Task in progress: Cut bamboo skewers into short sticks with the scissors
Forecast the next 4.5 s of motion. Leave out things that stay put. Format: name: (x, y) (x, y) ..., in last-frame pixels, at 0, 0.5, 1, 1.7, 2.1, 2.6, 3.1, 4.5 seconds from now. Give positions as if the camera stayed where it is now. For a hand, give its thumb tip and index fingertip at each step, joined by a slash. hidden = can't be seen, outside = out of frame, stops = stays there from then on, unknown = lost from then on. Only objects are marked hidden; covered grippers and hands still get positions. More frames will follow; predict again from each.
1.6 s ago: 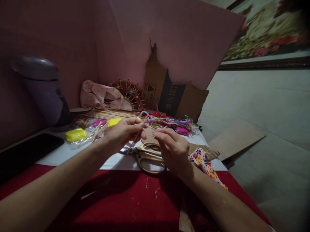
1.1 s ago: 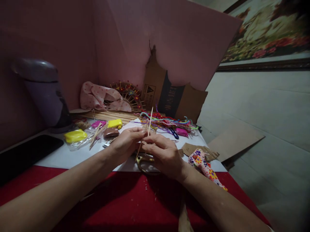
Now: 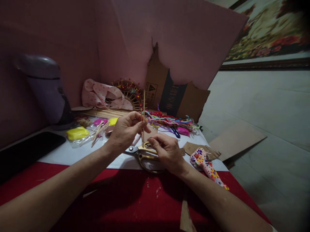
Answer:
left hand: (151, 122)/(146, 124) (142, 126)/(142, 127) (143, 130)/(142, 131) (143, 133)/(142, 136) (142, 137)/(142, 137) (141, 135)/(141, 137) (142, 133)/(140, 136) (143, 136)/(142, 139)
right hand: (150, 140)/(148, 145) (152, 138)/(151, 145) (152, 139)/(151, 146) (151, 139)/(150, 145) (150, 140)/(150, 145) (150, 140)/(149, 146) (149, 142)/(149, 147) (146, 149)/(146, 152)

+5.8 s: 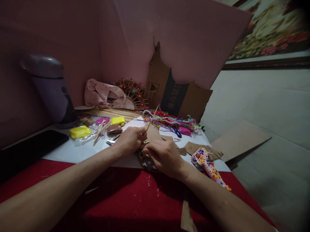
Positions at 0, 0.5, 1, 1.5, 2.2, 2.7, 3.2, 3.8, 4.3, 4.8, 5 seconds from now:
pair of short bamboo sticks: (149, 125) (149, 125) (150, 125) (150, 125) (149, 125) (149, 125) (150, 126) (151, 126) (151, 125) (141, 117) (140, 121)
left hand: (142, 138)/(142, 141) (142, 138)/(142, 141) (143, 137)/(142, 141) (144, 137)/(142, 141) (145, 136)/(142, 141) (145, 136)/(142, 141) (146, 138)/(142, 142) (145, 137)/(143, 142) (145, 137)/(143, 141) (143, 130)/(142, 134) (142, 132)/(141, 135)
right hand: (146, 151)/(147, 154) (146, 151)/(147, 154) (145, 151)/(147, 154) (145, 152)/(147, 154) (145, 152)/(147, 155) (144, 153)/(146, 155) (143, 157)/(145, 158) stops

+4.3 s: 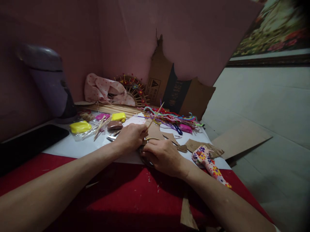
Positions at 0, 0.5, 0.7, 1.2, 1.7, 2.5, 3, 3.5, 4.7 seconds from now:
gold-handled scissors: (142, 151) (142, 151) (142, 151) (142, 151) (142, 151) (142, 151) (142, 151) (144, 149) (174, 113)
pair of short bamboo sticks: (152, 122) (142, 113) (141, 117) (143, 117) (142, 117) (143, 118) (143, 118) (140, 117) (152, 131)
left hand: (146, 133)/(144, 138) (144, 126)/(143, 130) (143, 129)/(142, 132) (145, 131)/(142, 134) (143, 131)/(141, 134) (142, 131)/(141, 135) (143, 131)/(142, 134) (142, 129)/(141, 131) (157, 139)/(151, 142)
right hand: (144, 154)/(145, 155) (146, 153)/(145, 155) (146, 153)/(145, 155) (146, 153)/(145, 155) (151, 137)/(152, 142) (148, 150)/(149, 148) (147, 149)/(149, 148) (148, 154)/(146, 140) (160, 125)/(163, 120)

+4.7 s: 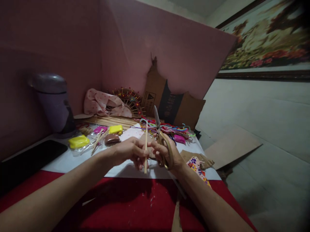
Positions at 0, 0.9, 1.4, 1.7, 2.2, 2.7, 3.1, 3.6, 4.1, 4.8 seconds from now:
gold-handled scissors: (162, 137) (165, 136) (165, 135) (154, 140) (151, 141) stops
pair of short bamboo sticks: (146, 147) (147, 162) (140, 129) (136, 121) (137, 129) (137, 129) (137, 130) (137, 129) (137, 126) (136, 125)
left hand: (151, 155)/(146, 158) (158, 148)/(157, 158) (144, 132)/(141, 138) (137, 124)/(135, 133) (138, 130)/(135, 138) (138, 130)/(136, 138) (138, 130)/(136, 138) (138, 129)/(135, 139) (138, 128)/(135, 137) (135, 127)/(132, 133)
right hand: (153, 142)/(157, 135) (153, 143)/(160, 138) (159, 134)/(159, 136) (148, 148)/(148, 142) (148, 151)/(145, 144) (149, 149)/(145, 143) (148, 150)/(145, 143) (147, 151)/(146, 151) (146, 153)/(148, 154) (145, 151)/(147, 152)

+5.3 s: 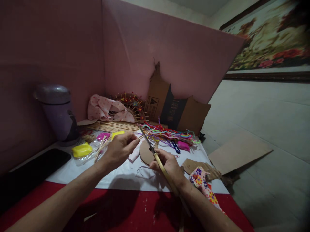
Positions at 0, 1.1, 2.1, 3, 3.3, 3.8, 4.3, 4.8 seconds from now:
gold-handled scissors: (155, 155) (156, 155) (155, 155) (142, 174) stops
pair of short bamboo sticks: (140, 137) (141, 139) (139, 135) (147, 146) (149, 152) (149, 153) (149, 159) (147, 153)
left hand: (140, 140)/(135, 147) (141, 140)/(137, 147) (137, 137)/(134, 144) (146, 148)/(141, 156) (148, 153)/(140, 158) (149, 154)/(141, 158) (152, 159)/(140, 166) (150, 153)/(140, 160)
right hand: (148, 165)/(150, 158) (150, 165)/(148, 155) (146, 165)/(150, 154) (163, 155)/(159, 152) (157, 154)/(155, 150) (156, 156)/(155, 155) (157, 157)/(155, 162) (159, 151)/(159, 157)

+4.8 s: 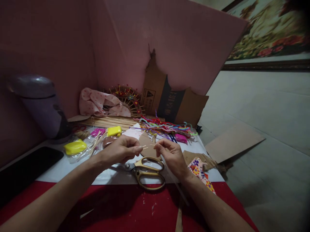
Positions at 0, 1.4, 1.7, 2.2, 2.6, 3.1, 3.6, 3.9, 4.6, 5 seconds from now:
pair of short bamboo sticks: (143, 148) (100, 116) (111, 114) (120, 109) hidden hidden hidden hidden (135, 136) (138, 137)
bamboo stick offcut: (154, 146) (149, 150) (147, 154) (146, 153) (145, 154) (147, 149) hidden hidden hidden hidden
long bamboo skewer: hidden hidden hidden hidden hidden (120, 109) (139, 132) (143, 143) (149, 125) (139, 109)
left hand: (146, 147)/(136, 155) (102, 117)/(101, 120) (113, 118)/(111, 121) (127, 122)/(126, 118) (127, 122)/(126, 121) (122, 114)/(124, 117) (140, 135)/(146, 136) (145, 155)/(150, 153) (143, 135)/(148, 144) (149, 135)/(151, 142)
right hand: (156, 144)/(156, 151) (153, 150)/(152, 153) (150, 154)/(149, 156) (149, 153)/(149, 155) (149, 154)/(149, 156) (152, 150)/(151, 153) (158, 143)/(152, 142) (157, 140)/(154, 153) (147, 152)/(150, 160) (143, 159)/(141, 164)

